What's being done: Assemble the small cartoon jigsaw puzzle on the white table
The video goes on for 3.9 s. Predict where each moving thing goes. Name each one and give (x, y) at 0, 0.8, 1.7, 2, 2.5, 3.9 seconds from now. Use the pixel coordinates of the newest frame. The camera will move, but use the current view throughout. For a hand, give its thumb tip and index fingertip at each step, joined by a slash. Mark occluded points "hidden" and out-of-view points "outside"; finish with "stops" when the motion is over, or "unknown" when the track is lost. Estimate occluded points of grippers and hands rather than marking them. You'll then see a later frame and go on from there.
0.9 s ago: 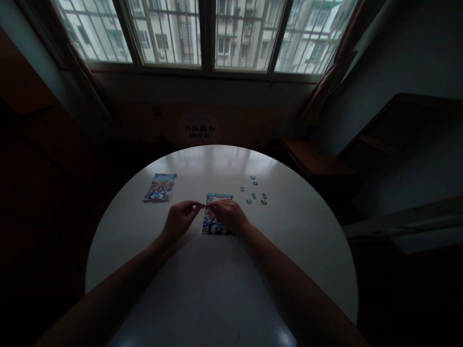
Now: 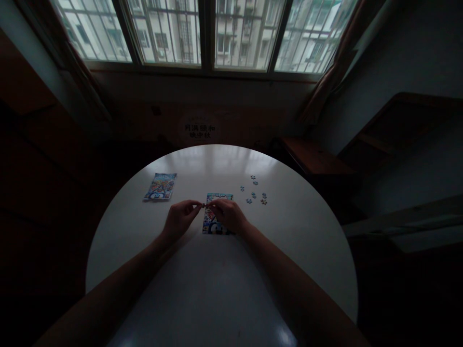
small dark multicolored jigsaw piece: (204, 205) (236, 186) (230, 194) (231, 193) (229, 194) (219, 197)
right hand: (210, 208)/(208, 208) (238, 188)/(235, 188) (231, 194)/(228, 195) (231, 194)/(228, 196) (231, 195)/(228, 197) (224, 202)/(219, 202)

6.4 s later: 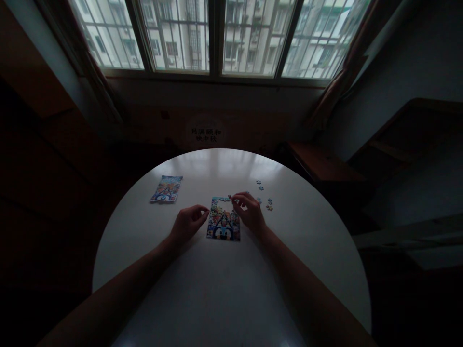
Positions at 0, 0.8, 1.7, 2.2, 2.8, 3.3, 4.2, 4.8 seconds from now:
small dark multicolored jigsaw piece: (230, 198) (226, 209) stops
left hand: (209, 214)/(208, 215) (210, 216)/(209, 217) (210, 217)/(210, 218) (211, 217)/(210, 218) (211, 219)/(211, 221) stops
right hand: (234, 202)/(231, 201) (227, 212)/(226, 211) (241, 203)/(231, 203) (236, 210)/(224, 211) (236, 209)/(225, 211) (238, 204)/(228, 205) (270, 208)/(268, 206) (270, 211)/(270, 209)

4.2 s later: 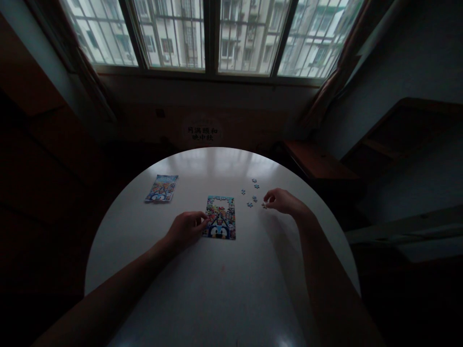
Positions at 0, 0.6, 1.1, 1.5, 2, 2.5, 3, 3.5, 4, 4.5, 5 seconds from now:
small yellow and blue jigsaw piece: (265, 205) (265, 206) (264, 205) (237, 206) (220, 215) (213, 213) stops
left hand: (208, 221)/(208, 222) (208, 221)/(208, 222) (207, 221)/(208, 222) (208, 221)/(208, 222) (210, 220)/(212, 216) (211, 220)/(211, 213) (210, 219)/(211, 215) (207, 215)/(206, 211) (209, 218)/(208, 215) stops
right hand: (266, 206)/(264, 204) (266, 209)/(266, 207) (264, 209)/(265, 206) (237, 209)/(237, 208) (222, 218)/(222, 220) (215, 213)/(217, 218) (212, 215)/(214, 220) (212, 217)/(212, 210) stops

